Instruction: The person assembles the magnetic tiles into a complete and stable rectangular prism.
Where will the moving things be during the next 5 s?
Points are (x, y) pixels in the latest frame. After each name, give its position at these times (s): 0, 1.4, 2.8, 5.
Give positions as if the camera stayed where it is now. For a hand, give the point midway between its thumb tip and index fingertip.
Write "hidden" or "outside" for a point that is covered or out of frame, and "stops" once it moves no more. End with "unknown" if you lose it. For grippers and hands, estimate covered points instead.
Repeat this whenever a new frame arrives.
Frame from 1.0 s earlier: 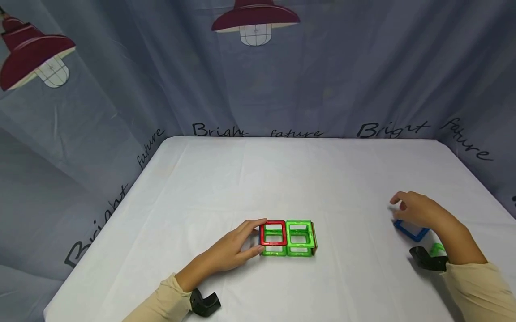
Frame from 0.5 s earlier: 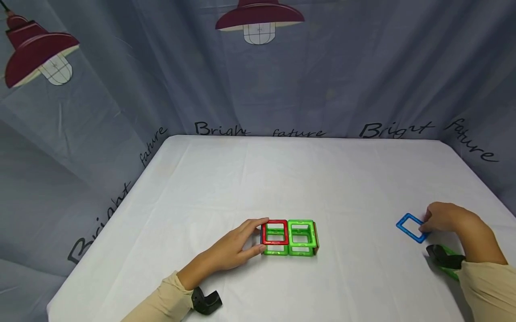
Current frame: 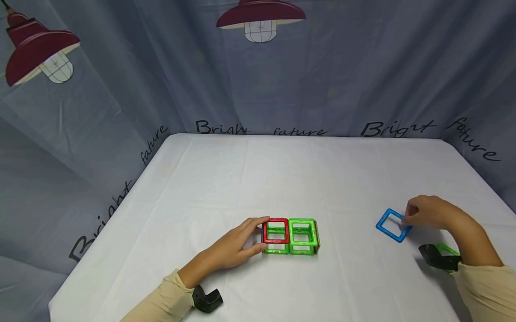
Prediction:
blue square magnetic tile: hidden (296, 252) (275, 249) (276, 249)
green square magnetic tile: (451, 259) (451, 259) (451, 259) (423, 253)

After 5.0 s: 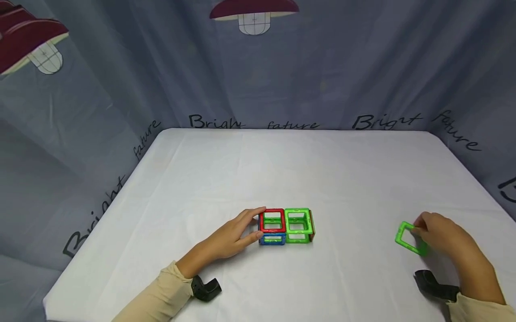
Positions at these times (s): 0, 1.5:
green square magnetic tile: (412, 239) (298, 237)
right hand: (423, 231) (309, 235)

